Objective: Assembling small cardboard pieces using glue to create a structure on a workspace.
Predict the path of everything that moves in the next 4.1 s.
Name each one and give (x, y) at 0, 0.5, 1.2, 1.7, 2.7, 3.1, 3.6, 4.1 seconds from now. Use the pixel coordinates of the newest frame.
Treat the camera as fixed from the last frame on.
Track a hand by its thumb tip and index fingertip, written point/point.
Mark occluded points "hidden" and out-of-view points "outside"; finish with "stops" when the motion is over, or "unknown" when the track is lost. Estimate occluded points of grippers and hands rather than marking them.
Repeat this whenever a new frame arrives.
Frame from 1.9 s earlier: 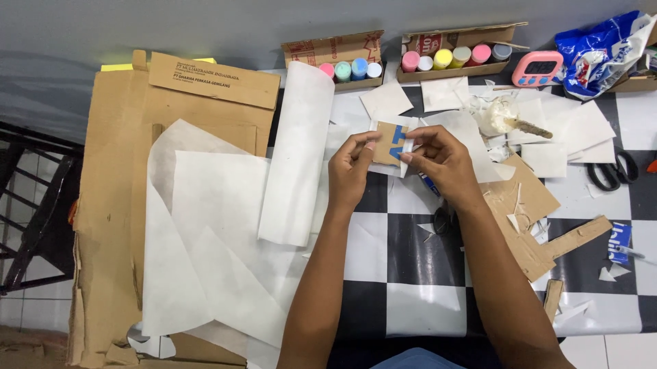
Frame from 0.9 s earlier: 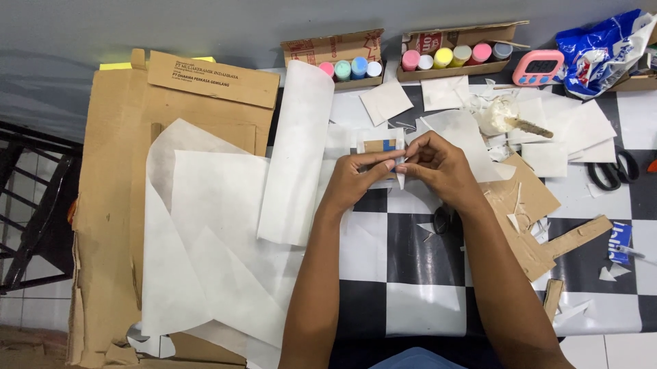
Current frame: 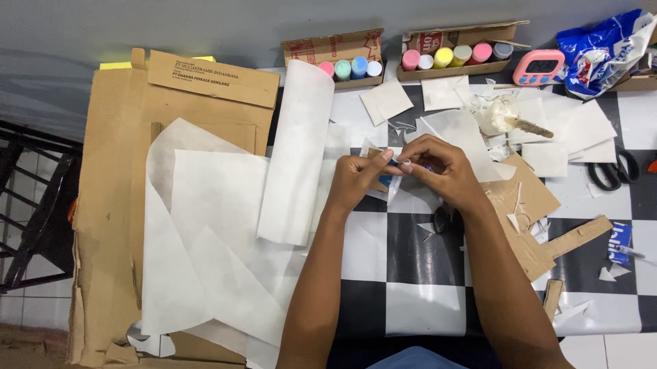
small cardboard square wrapped in white paper: (382, 170) (378, 170) (378, 171) (379, 173) (386, 187) stops
small black-handled scissors: (440, 211) (440, 211) (440, 211) (440, 211) (451, 203) (458, 200) (464, 205) (465, 197)
left hand: (393, 145)/(388, 182) (396, 147)/(388, 183) (400, 154)/(390, 187) (401, 159)/(389, 190) (401, 180)/(401, 192) stops
right hand: (399, 166)/(398, 156) (401, 161)/(398, 157) (400, 163)/(398, 163) (398, 170)/(399, 165) (452, 230)/(462, 212) (454, 222)/(470, 209) (475, 229)/(459, 191) (496, 216)/(469, 182)

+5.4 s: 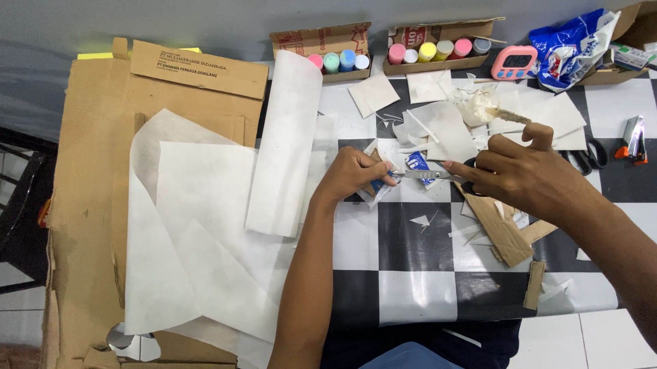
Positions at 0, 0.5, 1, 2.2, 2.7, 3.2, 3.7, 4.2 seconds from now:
small cardboard square wrapped in white paper: (376, 174) (376, 175) (379, 174) (410, 182) (422, 109) (407, 116) (404, 119) (400, 122)
small black-handled scissors: (443, 175) (444, 174) (431, 184) (438, 171) stops
left hand: (392, 165)/(390, 184) (393, 165)/(392, 181) (393, 166)/(377, 191) (405, 186)/(408, 195) (374, 136)/(376, 115) (389, 143)/(387, 128) (390, 136)/(383, 127) (382, 135)/(375, 126)
right hand: (486, 177)/(447, 163) (490, 176)/(450, 161) (446, 205)/(443, 183) (423, 170)/(423, 166) (438, 118)/(440, 124) (423, 124)/(423, 128) (418, 128)/(418, 128) (416, 139)/(418, 131)

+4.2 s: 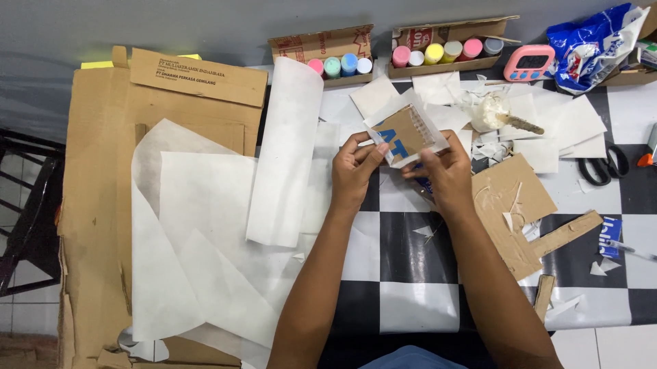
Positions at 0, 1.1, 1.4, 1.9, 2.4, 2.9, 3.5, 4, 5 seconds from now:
small cardboard square wrapped in white paper: (406, 131) (410, 149) (411, 154) (399, 164) (399, 162) (400, 155) (404, 155) (411, 147) (402, 150)
left hand: (386, 146)/(379, 135) (396, 157)/(382, 141) (402, 163)/(413, 154) (411, 172)/(421, 155) (401, 162)/(416, 146) (396, 153)/(415, 136) (391, 169)/(413, 138) (398, 165)/(419, 136) (404, 168)/(423, 139)
right hand: (422, 150)/(425, 140) (436, 148)/(441, 144) (435, 151)/(432, 143) (422, 163)/(432, 145) (421, 159)/(430, 150) (392, 170)/(421, 144) (396, 173)/(425, 144) (405, 166)/(433, 138) (396, 170)/(422, 142)

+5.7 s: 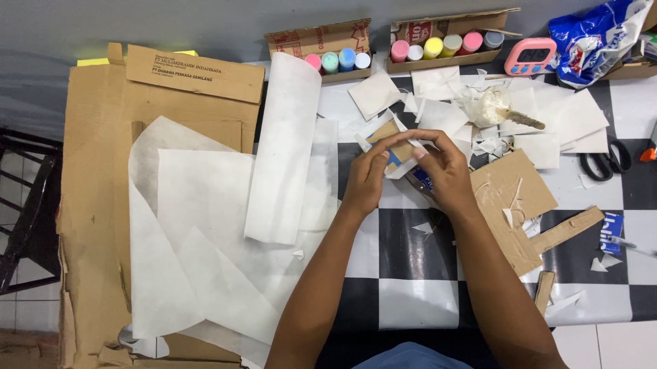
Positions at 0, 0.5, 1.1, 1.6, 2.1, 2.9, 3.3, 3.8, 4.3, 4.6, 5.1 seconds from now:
small cardboard square wrapped in white paper: (390, 144) (395, 148) (398, 161) (399, 164) (398, 165) (388, 158) (418, 194) (413, 180) (358, 138) (357, 136) (393, 148)
left hand: (387, 151)/(409, 130) (390, 158)/(415, 138) (392, 165)/(417, 156) (393, 169)/(419, 163) (392, 169)/(421, 160) (384, 161)/(414, 151) (417, 197)/(432, 204) (402, 189)/(427, 189) (358, 140)/(373, 121) (367, 134)/(371, 119) (404, 153)/(413, 139)
right hand: (416, 149)/(411, 133) (418, 153)/(436, 130) (424, 145)/(418, 148) (418, 148)/(418, 156) (425, 148)/(420, 163) (412, 162)/(412, 160) (408, 182)/(407, 154) (429, 157)/(430, 122) (421, 185)/(427, 175) (439, 202)/(443, 196) (419, 170)/(425, 153)

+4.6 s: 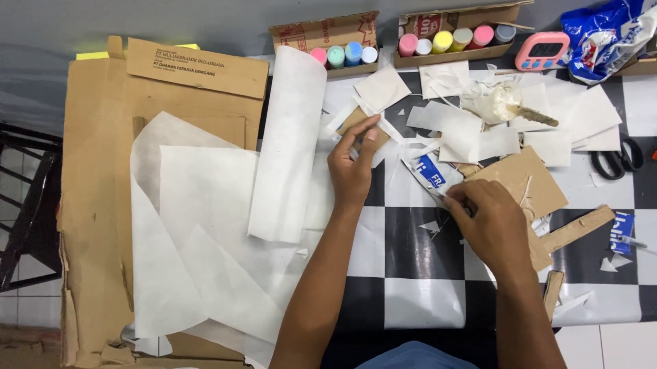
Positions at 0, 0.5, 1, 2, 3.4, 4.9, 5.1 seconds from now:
small cardboard square wrapped in white paper: (362, 134) (399, 147) (409, 153) (403, 150) (407, 150) (388, 142) (391, 144)
small black-handled scissors: (438, 199) (438, 199) (438, 199) (438, 199) (442, 203) (465, 191) (458, 194)
left hand: (373, 133)/(378, 117) (412, 152)/(421, 138) (432, 181)/(434, 145) (426, 163)/(425, 141) (422, 166)/(429, 151) (404, 154)/(412, 139) (407, 155)/(414, 140)
right hand: (446, 201)/(450, 195) (426, 169)/(432, 152) (432, 170)/(442, 159) (425, 174)/(431, 159) (453, 225)/(456, 206) (467, 227)/(473, 191) (468, 225)/(469, 186)

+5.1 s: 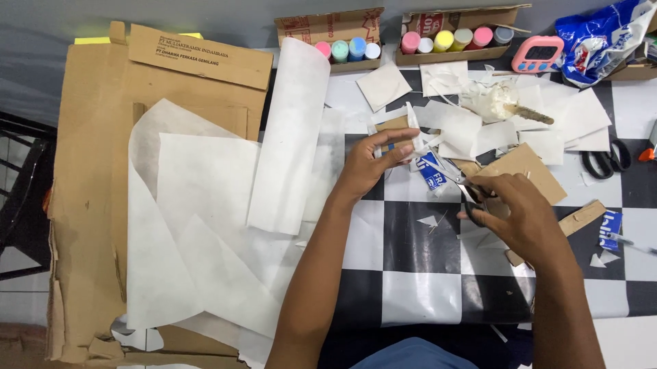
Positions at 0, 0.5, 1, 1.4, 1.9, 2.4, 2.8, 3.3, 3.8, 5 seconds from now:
small cardboard square wrapped in white paper: (394, 137) (397, 139) (397, 139) (398, 138) (400, 139) (394, 134) (399, 135) (402, 132) (421, 126) (413, 135)
small black-handled scissors: (460, 186) (460, 175) (458, 170) (456, 169) (457, 171) (461, 180) (451, 184) hidden hidden hidden
left hand: (410, 147)/(417, 134) (413, 150)/(421, 137) (414, 149)/(420, 135) (413, 148)/(419, 135) (417, 152)/(422, 136) (411, 146)/(417, 132) (405, 138)/(418, 132) (403, 145)/(423, 120) (387, 136)/(415, 133) (399, 137)/(386, 121)
right hand: (466, 220)/(467, 181) (480, 196)/(475, 171) (483, 188)/(469, 164) (489, 179)/(470, 164) (483, 187)/(467, 165) (473, 201)/(470, 180) (458, 206)/(458, 182) (416, 169)/(424, 158) (440, 123)/(441, 111) (431, 130)/(447, 125)

